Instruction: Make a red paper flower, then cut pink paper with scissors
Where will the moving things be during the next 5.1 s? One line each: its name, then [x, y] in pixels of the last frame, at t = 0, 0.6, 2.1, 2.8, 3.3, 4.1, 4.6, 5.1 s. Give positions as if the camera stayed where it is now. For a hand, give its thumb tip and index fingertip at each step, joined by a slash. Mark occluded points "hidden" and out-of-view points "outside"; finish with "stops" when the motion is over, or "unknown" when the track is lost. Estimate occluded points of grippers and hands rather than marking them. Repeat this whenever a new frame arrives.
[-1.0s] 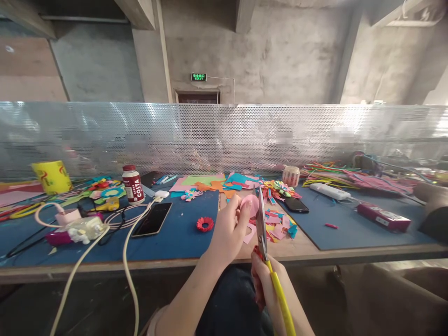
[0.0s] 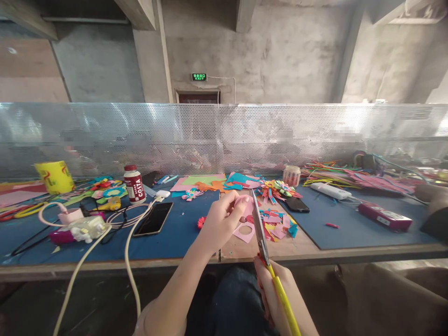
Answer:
yellow and red handled scissors: [267, 259] [266, 259] [271, 246] [262, 254] [261, 257] stops
small pink paper circle: [246, 205] [244, 200] [239, 196] [242, 195] [246, 198] [245, 198] [244, 197] [241, 197]
right hand: [252, 257]/[262, 286] [251, 258]/[264, 286] [259, 241]/[253, 268] [247, 249]/[244, 268] [246, 251]/[243, 268] [247, 251]/[251, 273] [248, 255]/[254, 278] [249, 257]/[256, 284]

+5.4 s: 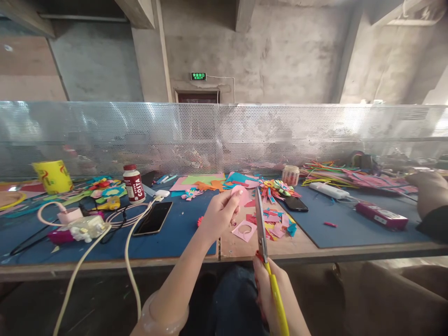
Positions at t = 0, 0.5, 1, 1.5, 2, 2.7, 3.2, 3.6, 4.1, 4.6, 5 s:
small pink paper circle: [240, 195] [245, 196] [251, 200] [252, 200] [249, 199] [246, 198] [243, 199] [245, 201] [248, 204] [244, 203] [243, 201]
left hand: [242, 193]/[235, 209] [245, 195]/[243, 212] [251, 199]/[248, 218] [250, 200]/[247, 218] [248, 199]/[245, 215] [247, 197]/[238, 213] [245, 200]/[244, 216] [247, 202]/[247, 220] [250, 204]/[247, 223] [247, 203]/[246, 218] [244, 200]/[243, 213]
right hand: [252, 254]/[255, 279] [247, 260]/[248, 272] [252, 252]/[248, 269] [253, 253]/[248, 268] [252, 255]/[251, 275] [252, 258]/[259, 282] [249, 262]/[249, 268] [252, 254]/[254, 277] [252, 253]/[253, 278] [250, 258]/[255, 281] [250, 259]/[259, 282]

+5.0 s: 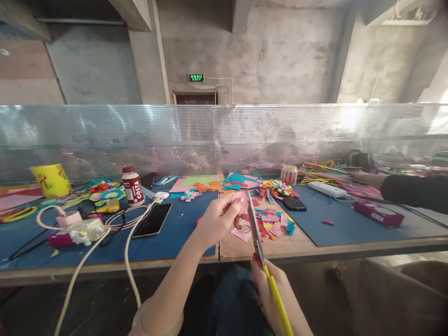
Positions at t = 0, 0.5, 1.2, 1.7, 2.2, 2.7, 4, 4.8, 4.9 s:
right hand: [249, 258]/[258, 281] [249, 260]/[258, 283] [249, 262]/[256, 286] [249, 262]/[260, 287] [248, 263]/[259, 288] [250, 264]/[249, 259] [250, 260]/[251, 282] [250, 265]/[260, 290] [250, 264]/[260, 291]

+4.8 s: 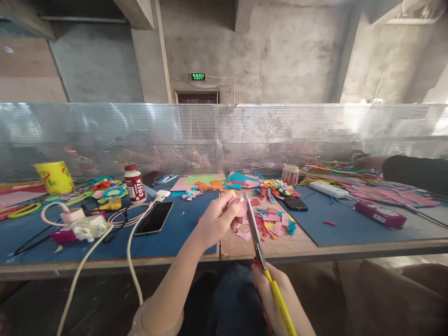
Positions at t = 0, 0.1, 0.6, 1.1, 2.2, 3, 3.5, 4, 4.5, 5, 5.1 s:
yellow and red handled scissors: [263, 263] [263, 263] [261, 264] [271, 255] [266, 259] [265, 263] stops
small pink paper circle: [239, 206] [238, 206] [236, 204] [234, 195] [246, 203] stops
left hand: [242, 200]/[238, 214] [242, 199]/[237, 214] [239, 197]/[236, 210] [239, 196]/[238, 203] [250, 203]/[254, 209] [247, 202]/[247, 213] [245, 200]/[243, 213] [247, 200]/[249, 212] stops
right hand: [251, 263]/[260, 289] [251, 263]/[261, 289] [250, 265]/[261, 289] [252, 263]/[251, 264] [253, 254]/[250, 279] [252, 258]/[256, 284] [251, 262]/[261, 289] [246, 270]/[247, 279] [244, 271]/[247, 279] [246, 269]/[251, 280] [246, 271]/[251, 281]

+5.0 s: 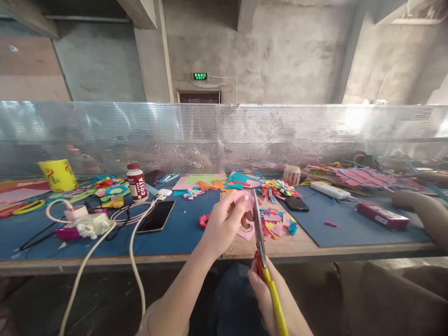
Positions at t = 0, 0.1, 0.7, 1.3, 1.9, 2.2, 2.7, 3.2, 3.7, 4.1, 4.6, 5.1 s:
yellow and red handled scissors: [263, 261] [263, 261] [264, 261] [265, 261] [264, 260] [263, 260] [265, 260] [271, 256] [266, 254] stops
small pink paper circle: [245, 202] [245, 202] [245, 201] [244, 200] [243, 199] [241, 198] [240, 196] [241, 197] [247, 200] [252, 203] stops
left hand: [249, 199]/[252, 207] [249, 198]/[252, 208] [251, 199]/[252, 211] [248, 197]/[249, 210] [247, 194]/[246, 208] [246, 194]/[244, 207] [244, 194]/[241, 205] [244, 198]/[240, 209] [246, 198]/[245, 214] [253, 200]/[246, 218] [252, 201]/[244, 219] [255, 202]/[248, 220]
right hand: [247, 268]/[252, 279] [248, 269]/[253, 280] [252, 258]/[255, 279] [251, 260]/[255, 280] [250, 260]/[253, 280] [251, 261]/[253, 281] [252, 262]/[259, 287] [253, 262]/[252, 260] [252, 254]/[247, 268] stops

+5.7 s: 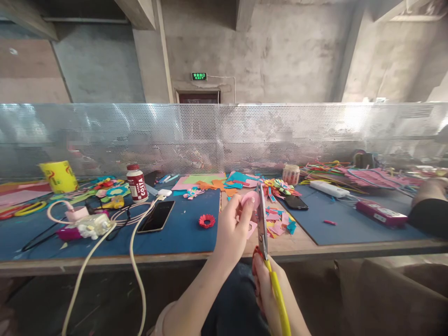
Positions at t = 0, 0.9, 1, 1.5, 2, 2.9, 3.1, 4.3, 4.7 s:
yellow and red handled scissors: [266, 255] [266, 256] [266, 256] [263, 263] [263, 266] [267, 264] [268, 264] hidden hidden
small pink paper circle: [251, 202] [241, 207] [241, 208] [241, 213] [241, 214] [246, 209] [246, 208] [260, 214] [253, 214]
left hand: [252, 201]/[249, 214] [245, 209]/[238, 216] [245, 209]/[239, 216] [246, 212]/[240, 221] [248, 214]/[245, 222] [252, 206]/[243, 215] [252, 204]/[243, 212] [261, 209]/[261, 218] [256, 212]/[254, 221]

